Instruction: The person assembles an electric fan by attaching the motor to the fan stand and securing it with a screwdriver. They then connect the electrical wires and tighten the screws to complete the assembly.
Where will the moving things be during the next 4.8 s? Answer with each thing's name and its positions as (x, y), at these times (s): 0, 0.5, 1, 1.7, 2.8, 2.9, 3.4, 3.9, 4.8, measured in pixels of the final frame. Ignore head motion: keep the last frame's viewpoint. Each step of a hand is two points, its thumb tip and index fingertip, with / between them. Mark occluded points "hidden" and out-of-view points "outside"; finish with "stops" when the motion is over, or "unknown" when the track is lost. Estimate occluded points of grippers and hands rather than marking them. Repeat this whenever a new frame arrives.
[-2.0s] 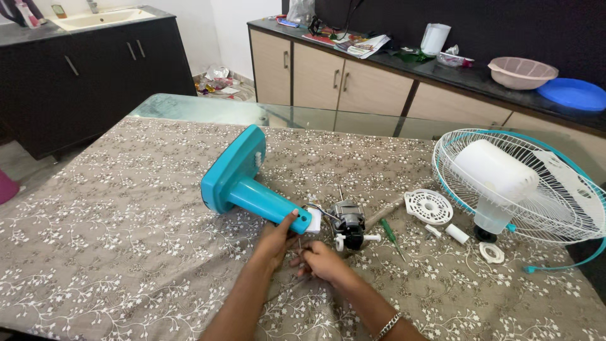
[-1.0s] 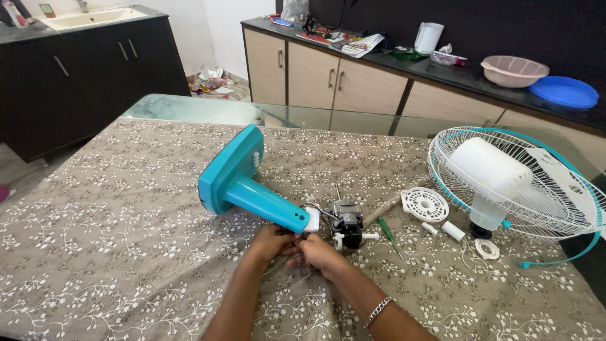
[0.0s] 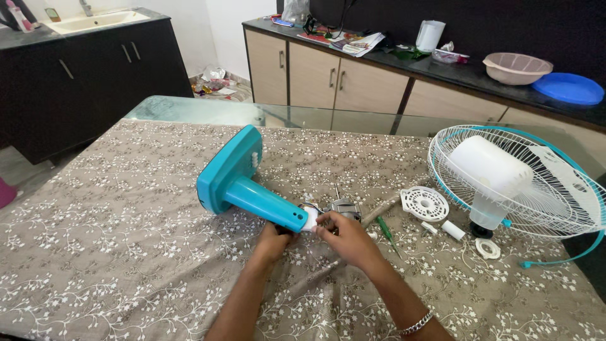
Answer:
fan motor: (345, 210) (351, 213) (350, 214) (352, 215) (350, 225) (350, 225) (350, 225) (350, 225) (359, 220)
left hand: (295, 235)/(293, 222) (292, 235)/(292, 221) (296, 230)/(293, 213) (294, 209)/(296, 208) (285, 202)/(291, 211) (287, 201)/(293, 214) (291, 207)/(297, 218) (294, 213)/(297, 213) (298, 211)/(297, 206)
right hand: (315, 230)/(319, 222) (307, 237)/(303, 210) (309, 231)/(305, 203) (303, 236)/(307, 208) (276, 261)/(279, 254) (278, 263)/(276, 257) (266, 265)/(260, 264) (290, 255)/(289, 249) (311, 220)/(310, 211)

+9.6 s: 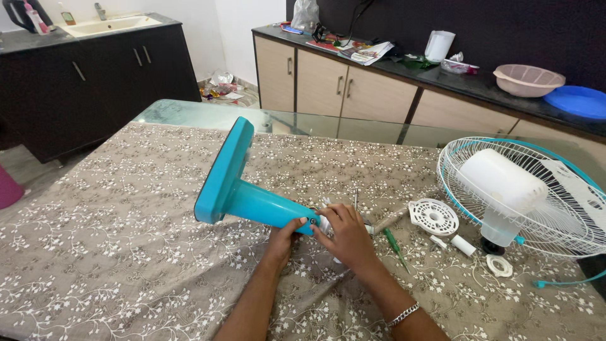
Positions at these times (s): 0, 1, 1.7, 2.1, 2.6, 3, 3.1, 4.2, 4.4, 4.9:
fan motor: (365, 227) (360, 234) (352, 241) (359, 235) (360, 236) (351, 248) (352, 248) (353, 248) (354, 249) (363, 235)
right hand: (314, 230)/(319, 212) (311, 228)/(319, 199) (315, 232)/(316, 203) (306, 228)/(316, 202) (307, 225)/(317, 203) (317, 228)/(317, 203) (314, 230)/(316, 205) (311, 232)/(315, 201) (311, 232)/(316, 200) (363, 203)/(366, 201)

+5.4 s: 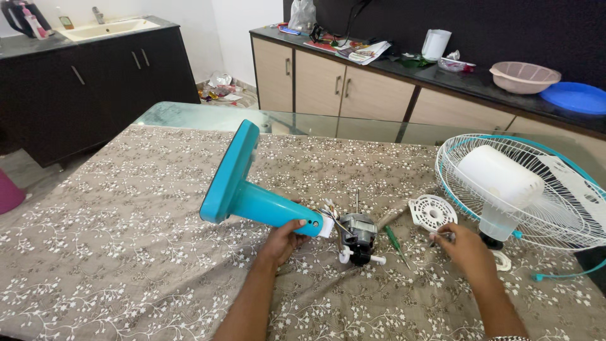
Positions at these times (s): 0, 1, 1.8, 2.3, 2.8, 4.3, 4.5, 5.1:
white wing knob: (436, 237) (429, 227) (312, 217) stops
right hand: (433, 238)/(443, 235) (428, 236)/(430, 225) (314, 225)/(309, 213) (310, 232)/(308, 215) (311, 238)/(322, 220) (314, 228)/(328, 222) (313, 235)/(324, 224) (317, 231)/(328, 225)

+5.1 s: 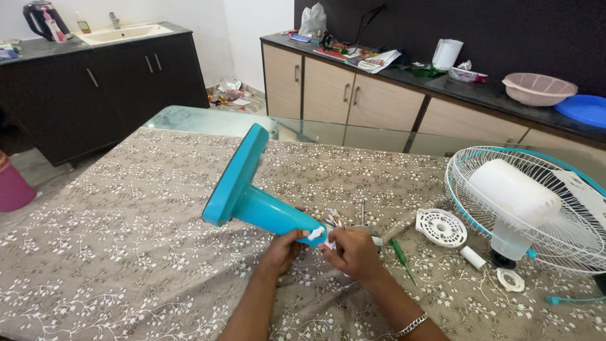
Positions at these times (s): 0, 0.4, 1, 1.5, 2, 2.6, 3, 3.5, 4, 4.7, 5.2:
right hand: (321, 244)/(333, 238) (316, 241)/(315, 233) (315, 239)/(315, 228) (314, 242)/(314, 220) (308, 235)/(319, 223) (312, 235)/(316, 221) (314, 237)/(325, 234) (316, 235)/(316, 220) (312, 229)/(327, 229) (314, 246)/(320, 228) (315, 245)/(322, 229)

